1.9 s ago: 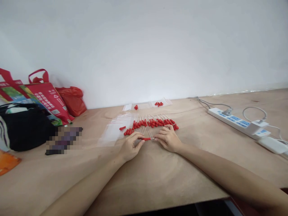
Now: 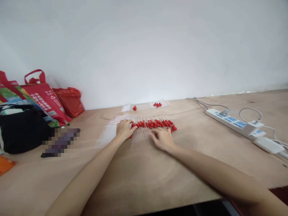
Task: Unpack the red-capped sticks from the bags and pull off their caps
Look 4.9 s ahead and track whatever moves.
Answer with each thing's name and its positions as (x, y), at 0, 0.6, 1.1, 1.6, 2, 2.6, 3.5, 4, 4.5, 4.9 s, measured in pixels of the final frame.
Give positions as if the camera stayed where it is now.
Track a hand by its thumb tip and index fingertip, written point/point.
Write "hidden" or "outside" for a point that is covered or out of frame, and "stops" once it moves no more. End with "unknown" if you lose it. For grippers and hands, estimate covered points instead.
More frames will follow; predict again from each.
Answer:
red cap: (133, 125) (137, 135) (144, 142) (142, 143) (118, 133) hidden hidden hidden hidden hidden
clear stick: hidden (145, 133) (151, 141) (149, 143) (157, 133) hidden hidden hidden hidden hidden
left hand: (136, 127)/(134, 125) (133, 135)/(136, 134) (145, 146)/(147, 138) (138, 142)/(140, 143) (120, 132)/(122, 128) (131, 126)/(127, 126) (141, 141)/(140, 142) (145, 142)/(147, 141) (144, 144)/(145, 146) (143, 144)/(145, 147)
right hand: (151, 133)/(151, 134) (155, 136)/(153, 125) (152, 142)/(150, 141) (157, 140)/(155, 141) (161, 134)/(156, 132) (147, 135)/(149, 134) (153, 141)/(151, 134) (151, 141)/(149, 139) (152, 143)/(153, 143) (153, 144)/(153, 143)

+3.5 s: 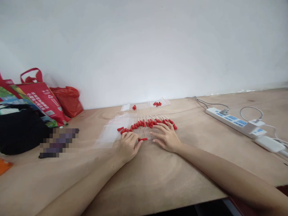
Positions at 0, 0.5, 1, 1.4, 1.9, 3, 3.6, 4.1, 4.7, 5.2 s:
red cap: (144, 139) (145, 141) (146, 143) (146, 144) (146, 143) (130, 134) (140, 136) stops
red cap: hidden hidden hidden hidden hidden hidden hidden (135, 130) (145, 143) (145, 144)
clear stick: hidden hidden hidden hidden hidden hidden hidden (143, 125) (151, 142) (150, 143)
left hand: (141, 141)/(140, 141) (145, 142)/(147, 140) (144, 143)/(145, 145) (143, 144)/(145, 147) (143, 144)/(144, 149) (134, 133)/(132, 134) (132, 126)/(129, 128) (137, 130)/(137, 131) (144, 143)/(143, 144) (143, 144)/(142, 147)
right hand: (154, 140)/(151, 134) (152, 141)/(150, 139) (153, 143)/(153, 143) (153, 143)/(153, 143) (153, 143)/(154, 143) (155, 133)/(150, 131) (158, 131)/(157, 134) (156, 134)/(155, 123) (154, 142)/(151, 142) (154, 144)/(151, 144)

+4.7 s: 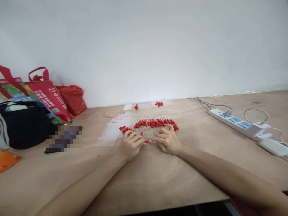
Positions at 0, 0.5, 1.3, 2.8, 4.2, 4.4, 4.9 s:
red cap: (146, 142) (146, 143) (129, 135) hidden hidden hidden hidden
clear stick: (152, 141) (151, 142) (158, 135) hidden hidden hidden hidden
left hand: (145, 142)/(144, 143) (144, 143)/(143, 145) (132, 136)/(133, 140) (129, 126)/(126, 127) (142, 138)/(142, 137) (146, 138)/(147, 134) (145, 140)/(147, 141)
right hand: (155, 141)/(152, 141) (155, 143)/(153, 143) (159, 136)/(157, 136) (160, 130)/(160, 130) (155, 135)/(152, 135) (155, 136)/(153, 135) (153, 139)/(152, 139)

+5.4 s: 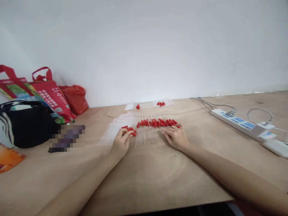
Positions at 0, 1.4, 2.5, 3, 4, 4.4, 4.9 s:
red cap: hidden (138, 122) (151, 137) (151, 140) (123, 127) hidden hidden
left hand: (129, 135)/(132, 132) (138, 124)/(135, 126) (151, 139)/(153, 136) (148, 140)/(150, 141) (126, 127)/(123, 127) (138, 125)/(135, 124) (138, 125)/(137, 126)
right hand: (166, 132)/(162, 130) (165, 128)/(164, 131) (158, 138)/(154, 137) (160, 139)/(157, 140) (159, 133)/(158, 132) (160, 131)/(158, 130) (162, 131)/(161, 124)

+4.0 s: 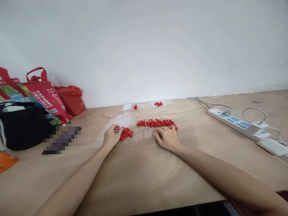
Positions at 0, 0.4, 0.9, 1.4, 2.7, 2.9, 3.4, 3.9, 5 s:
red cap: hidden (138, 124) (134, 125) (145, 140) (147, 143) (134, 138) (126, 127) hidden hidden
clear stick: hidden hidden (141, 119) (153, 139) (152, 143) (158, 136) (157, 134) hidden hidden
left hand: (122, 128)/(120, 128) (135, 126)/(132, 125) (135, 126)/(134, 126) (147, 141)/(147, 137) (144, 142)/(146, 146) (136, 139)/(137, 140) (125, 129)/(126, 125) (137, 128)/(135, 124) (146, 142)/(147, 137)
right hand: (156, 133)/(155, 132) (156, 132)/(155, 131) (158, 132)/(157, 125) (153, 140)/(150, 138) (156, 143)/(153, 143) (161, 138)/(159, 139) (161, 132)/(158, 131) (158, 132)/(157, 131) (156, 139)/(153, 138)

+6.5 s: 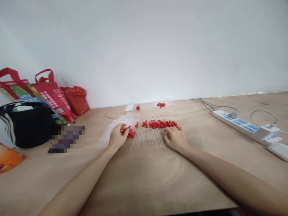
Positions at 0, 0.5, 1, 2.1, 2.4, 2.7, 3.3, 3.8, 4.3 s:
red cap: (137, 125) (137, 125) hidden (149, 141) (149, 143) (137, 138) (125, 124) hidden hidden
clear stick: (139, 119) (139, 119) (140, 118) (155, 141) (155, 143) (165, 137) (161, 136) hidden hidden
left hand: (128, 129)/(127, 125) (136, 128)/(133, 130) (137, 122)/(134, 124) (148, 141)/(151, 140) (147, 143)/(149, 144) (139, 139)/(143, 141) (127, 125)/(124, 122) (131, 123)/(129, 124) (146, 121)/(144, 123)
right hand: (167, 135)/(163, 133) (158, 138)/(160, 135) (161, 134)/(161, 133) (158, 142)/(154, 139) (158, 143)/(155, 143) (166, 138)/(164, 139) (163, 133)/(161, 132) (162, 130)/(162, 133) (168, 128)/(167, 132)

